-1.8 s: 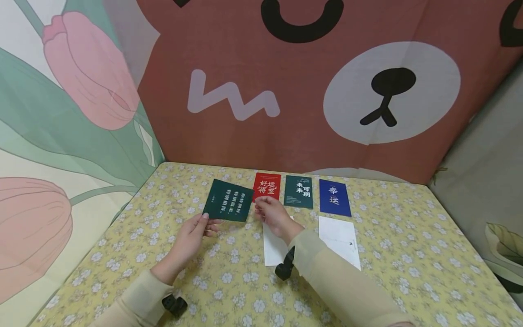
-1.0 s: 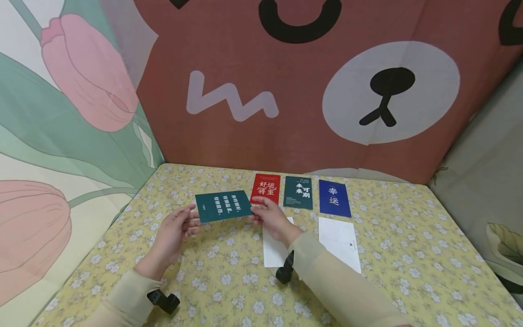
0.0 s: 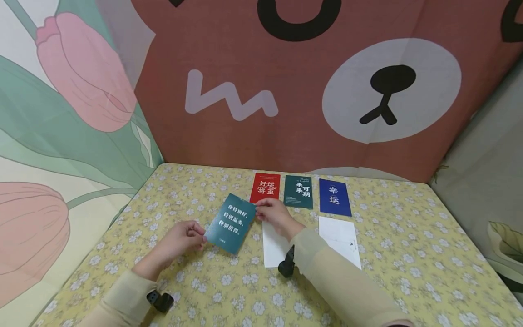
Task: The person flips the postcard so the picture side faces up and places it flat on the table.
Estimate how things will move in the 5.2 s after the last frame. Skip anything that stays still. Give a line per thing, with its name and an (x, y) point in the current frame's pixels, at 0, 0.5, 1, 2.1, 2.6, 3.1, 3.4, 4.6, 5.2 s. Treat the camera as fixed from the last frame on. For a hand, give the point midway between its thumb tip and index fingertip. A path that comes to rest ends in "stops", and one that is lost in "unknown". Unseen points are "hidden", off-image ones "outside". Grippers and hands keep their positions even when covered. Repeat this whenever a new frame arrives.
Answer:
teal postcard with three text lines: (231, 223) (232, 231) stops
left hand: (207, 238) (212, 250) (213, 254) (235, 242) (253, 235) (268, 258) (271, 266) (271, 253) (264, 244)
right hand: (257, 208) (253, 213) (251, 216) (269, 206) (290, 207) (296, 211) (294, 213) (291, 222) (289, 222)

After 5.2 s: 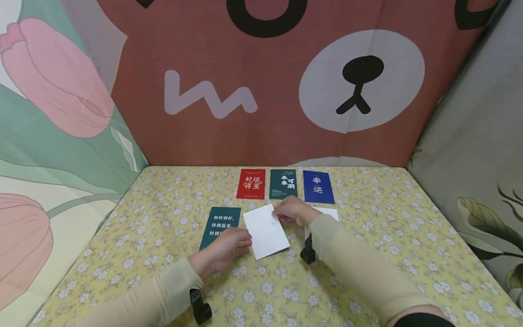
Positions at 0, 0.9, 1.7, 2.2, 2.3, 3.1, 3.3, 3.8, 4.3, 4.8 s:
teal postcard with two text lines: (266, 231) (263, 218) (258, 212) (254, 203) (254, 202) (251, 227) (247, 216) (253, 200) (253, 207) (265, 214)
left hand: (251, 236) (249, 231) (248, 227) (237, 221) (236, 221) (232, 212) (235, 216) (230, 217) (227, 204) (244, 205)
right hand: (275, 214) (278, 207) (280, 195) (278, 197) (278, 196) (252, 198) (259, 192) (278, 185) (282, 204) (294, 222)

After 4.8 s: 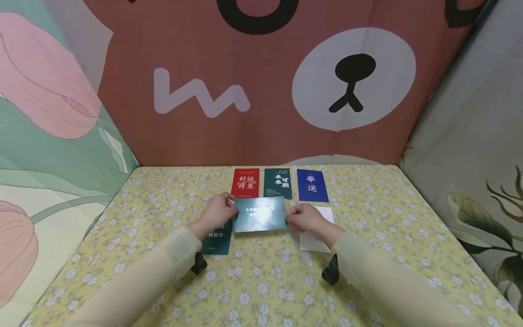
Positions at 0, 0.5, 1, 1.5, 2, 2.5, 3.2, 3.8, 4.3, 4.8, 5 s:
teal postcard with two text lines: (260, 214) (264, 225) stops
orange postcard with white back: (317, 228) (317, 228) (317, 228) (317, 228) (317, 228) (317, 228) (319, 227) (318, 219) (317, 218) (314, 212) (314, 207)
left hand: (238, 205) (246, 217) (248, 222) (263, 219) (289, 225) (305, 232) (306, 230) (314, 239) (311, 242) (305, 233) (301, 225)
right hand: (289, 221) (293, 233) (294, 234) (300, 224) (332, 215) (337, 215) (333, 219) (328, 205) (329, 199) (333, 192) (335, 192)

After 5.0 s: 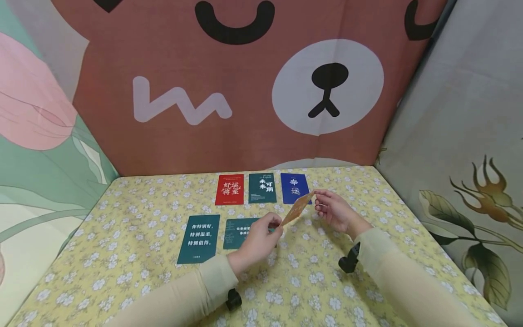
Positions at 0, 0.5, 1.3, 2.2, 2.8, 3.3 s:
orange postcard with white back: (297, 209) (294, 210) (299, 223) (297, 213) (309, 220) (319, 229)
left hand: (286, 227) (277, 220) (280, 220) (276, 225) (284, 210) (302, 217)
right hand: (317, 193) (311, 198) (294, 194) (322, 193) (336, 221) (349, 240)

